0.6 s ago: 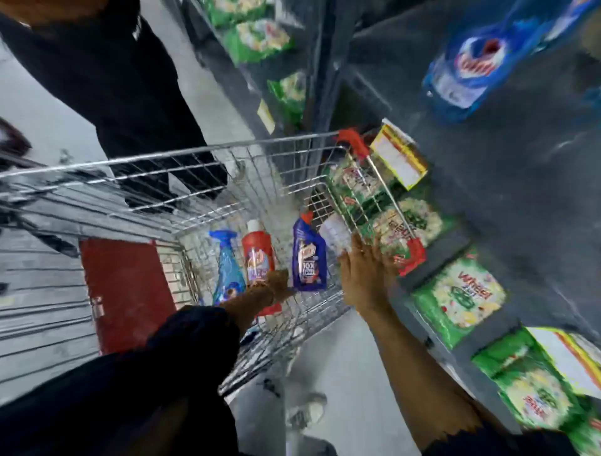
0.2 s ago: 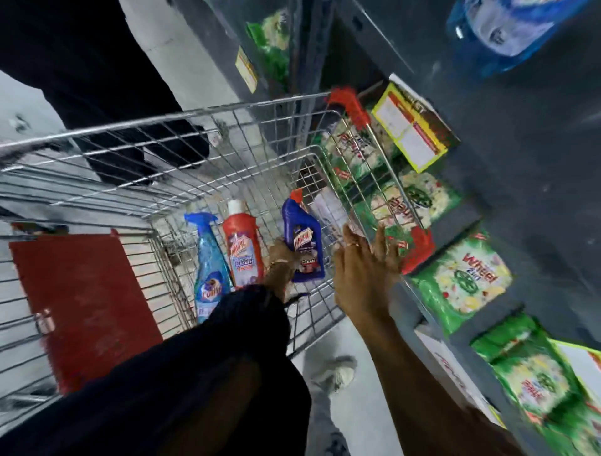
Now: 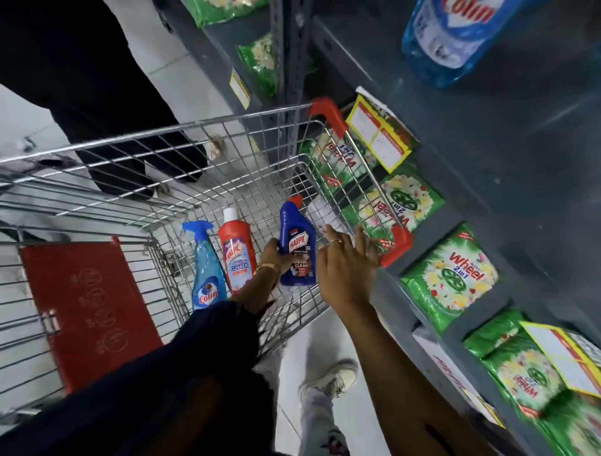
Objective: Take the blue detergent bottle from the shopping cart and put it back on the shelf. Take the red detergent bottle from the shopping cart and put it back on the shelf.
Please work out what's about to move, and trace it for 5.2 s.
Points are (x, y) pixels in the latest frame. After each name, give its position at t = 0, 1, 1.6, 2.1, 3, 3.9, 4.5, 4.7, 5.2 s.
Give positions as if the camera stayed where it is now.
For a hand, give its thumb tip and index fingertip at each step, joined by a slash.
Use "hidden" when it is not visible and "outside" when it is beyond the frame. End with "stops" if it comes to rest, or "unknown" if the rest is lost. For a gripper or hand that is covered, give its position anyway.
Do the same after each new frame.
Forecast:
blue Harpic detergent bottle: (298, 244) outside outside outside hidden hidden hidden outside outside
red Harpic detergent bottle: (237, 252) (237, 252) (237, 252) (237, 252) (237, 252) (254, 257) (487, 383) outside outside
left hand: (305, 260)/(287, 248) outside outside outside (319, 272)/(322, 256) (267, 267)/(253, 255) (466, 369)/(472, 358) (550, 423)/(579, 455) outside
right hand: (322, 244)/(330, 228) outside outside outside (373, 288)/(372, 262) (304, 245)/(307, 246) (512, 412)/(470, 369) outside/(571, 455) outside

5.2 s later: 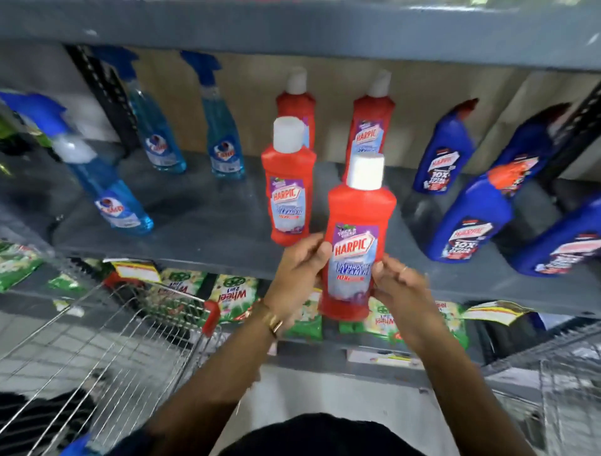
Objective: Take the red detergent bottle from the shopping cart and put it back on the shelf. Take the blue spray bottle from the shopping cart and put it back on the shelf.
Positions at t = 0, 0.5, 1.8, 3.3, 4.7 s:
red Harpic detergent bottle: (355, 244) (381, 202) hidden (381, 207) (381, 207)
blue Colin spray bottle: (79, 446) hidden outside (169, 297) (196, 181)
left hand: (332, 244)/(344, 244) (365, 202)/(370, 196) outside (149, 321)/(160, 307) (215, 225)/(167, 201)
right hand: (370, 266)/(354, 257) (392, 219)/(384, 207) (123, 422)/(137, 418) (202, 312)/(188, 317) (247, 250)/(245, 248)

